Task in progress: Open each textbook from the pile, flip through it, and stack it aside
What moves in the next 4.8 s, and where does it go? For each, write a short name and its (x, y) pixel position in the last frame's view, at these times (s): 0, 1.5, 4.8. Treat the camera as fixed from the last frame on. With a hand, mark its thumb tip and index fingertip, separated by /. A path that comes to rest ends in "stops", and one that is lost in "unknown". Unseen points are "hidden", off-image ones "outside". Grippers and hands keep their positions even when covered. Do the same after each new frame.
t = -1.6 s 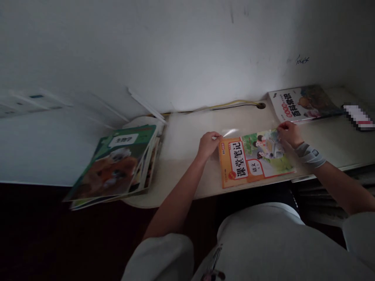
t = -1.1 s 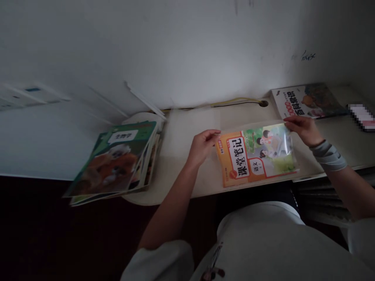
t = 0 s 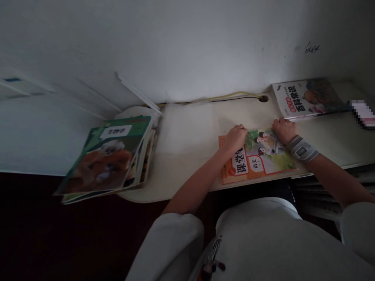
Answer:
orange textbook in clear cover: (257, 155) (271, 170) (303, 100)
left hand: (245, 135)/(247, 138) (261, 143)/(258, 149) (280, 90)/(281, 88)
right hand: (277, 124)/(276, 126) (272, 193)/(268, 184) (319, 85)/(321, 86)

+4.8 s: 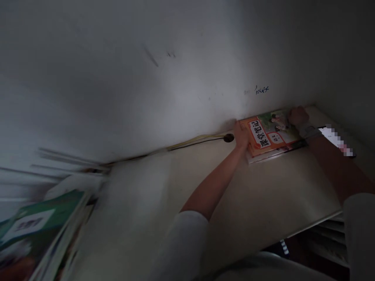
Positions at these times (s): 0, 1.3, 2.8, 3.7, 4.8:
orange textbook in clear cover: (272, 133) (263, 150) stops
green biology textbook: (29, 242) (29, 242) (29, 242) (29, 242) (49, 246)
clear plastic book cover: hidden (135, 215) (132, 226) (147, 231) (173, 227)
left hand: (247, 126)/(248, 125) (188, 235)/(178, 214) outside/(90, 276) (135, 273)/(104, 264) (51, 262)/(46, 262)
right hand: (288, 113)/(290, 113) (212, 199)/(209, 190) (282, 171)/(282, 159) (250, 222)/(238, 202) (240, 222)/(233, 199)

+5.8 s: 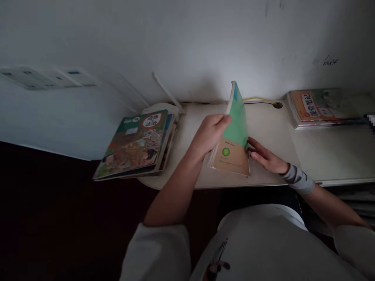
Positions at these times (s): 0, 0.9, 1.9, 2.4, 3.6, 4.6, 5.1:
green biology textbook: (177, 129) (241, 138) (252, 136) (248, 148) (239, 149) (241, 149) (245, 149)
right hand: (252, 156)/(246, 137) (255, 159)/(249, 140) (287, 135)/(282, 126) (281, 145)/(278, 137) (272, 155)/(276, 144) (285, 150)/(283, 137) (284, 148)/(287, 134)

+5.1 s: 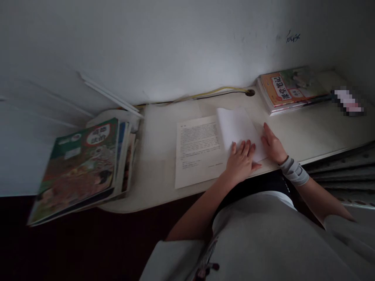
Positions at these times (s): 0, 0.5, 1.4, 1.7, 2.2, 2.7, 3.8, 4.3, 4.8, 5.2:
green biology textbook: (220, 148) (223, 149) (222, 151) (222, 149) (223, 149) (226, 148) (229, 145) (231, 146) stops
left hand: (261, 164)/(254, 147) (257, 170)/(256, 154) (254, 168)/(258, 165) (254, 167)/(259, 163) (237, 142)/(230, 126) (245, 140)/(238, 127) (250, 173)/(247, 149) (227, 154)/(225, 136) (186, 152)/(182, 142) (184, 153)/(183, 144)
right hand: (262, 137)/(263, 122) (253, 135)/(258, 121) (243, 120)/(246, 118) (245, 107)/(243, 104) (259, 133)/(261, 118) (258, 134)/(261, 119) unknown

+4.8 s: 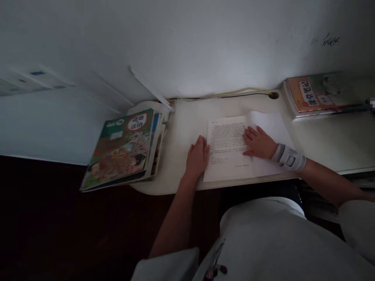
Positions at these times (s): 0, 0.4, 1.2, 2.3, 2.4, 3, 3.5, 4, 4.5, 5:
green biology textbook: (249, 147) (250, 148) (253, 144) (251, 143) (251, 143) (257, 143) (256, 142) (251, 141) (233, 147) (238, 146)
clear plastic book cover: (237, 144) (237, 144) (241, 141) (239, 141) (239, 141) (242, 142) (242, 139) (239, 138) (213, 142) (211, 143)
left hand: (208, 147)/(204, 137) (205, 147)/(204, 138) (231, 147)/(224, 131) (271, 174)/(264, 147) (240, 155)/(233, 136) unknown
right hand: (242, 153)/(243, 136) (249, 150)/(247, 136) (280, 138)/(280, 122) unknown

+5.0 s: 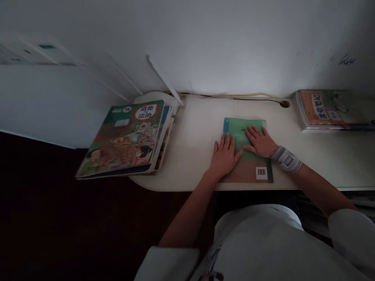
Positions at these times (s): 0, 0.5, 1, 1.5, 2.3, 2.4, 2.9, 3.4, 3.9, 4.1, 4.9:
green biology textbook: (246, 150) (245, 152) (248, 151) (273, 148) (290, 151) (290, 151) (281, 154) (282, 154) (285, 156) (284, 155) (280, 152)
clear plastic book cover: (220, 143) (215, 146) (217, 145) (218, 142) (234, 143) (234, 142) (228, 143) (227, 143) (228, 144) (228, 141) (228, 145)
left hand: (241, 152)/(232, 138) (214, 150)/(216, 141) (215, 149)/(218, 140) (214, 150)/(218, 140) (266, 160)/(265, 147) (268, 163)/(267, 150) (251, 156)/(246, 144) (252, 157)/(239, 142) (242, 152)/(237, 143) (240, 151)/(239, 144) (248, 156)/(244, 146)
right hand: (244, 145)/(246, 131) (224, 151)/(221, 144) (221, 148)/(218, 149) (306, 130)/(295, 134) (278, 119)/(274, 108) (271, 116)/(269, 104) (257, 137)/(251, 134) (249, 146)/(247, 137) (254, 151)/(250, 137) (253, 151)/(249, 137) (260, 190)/(251, 178)

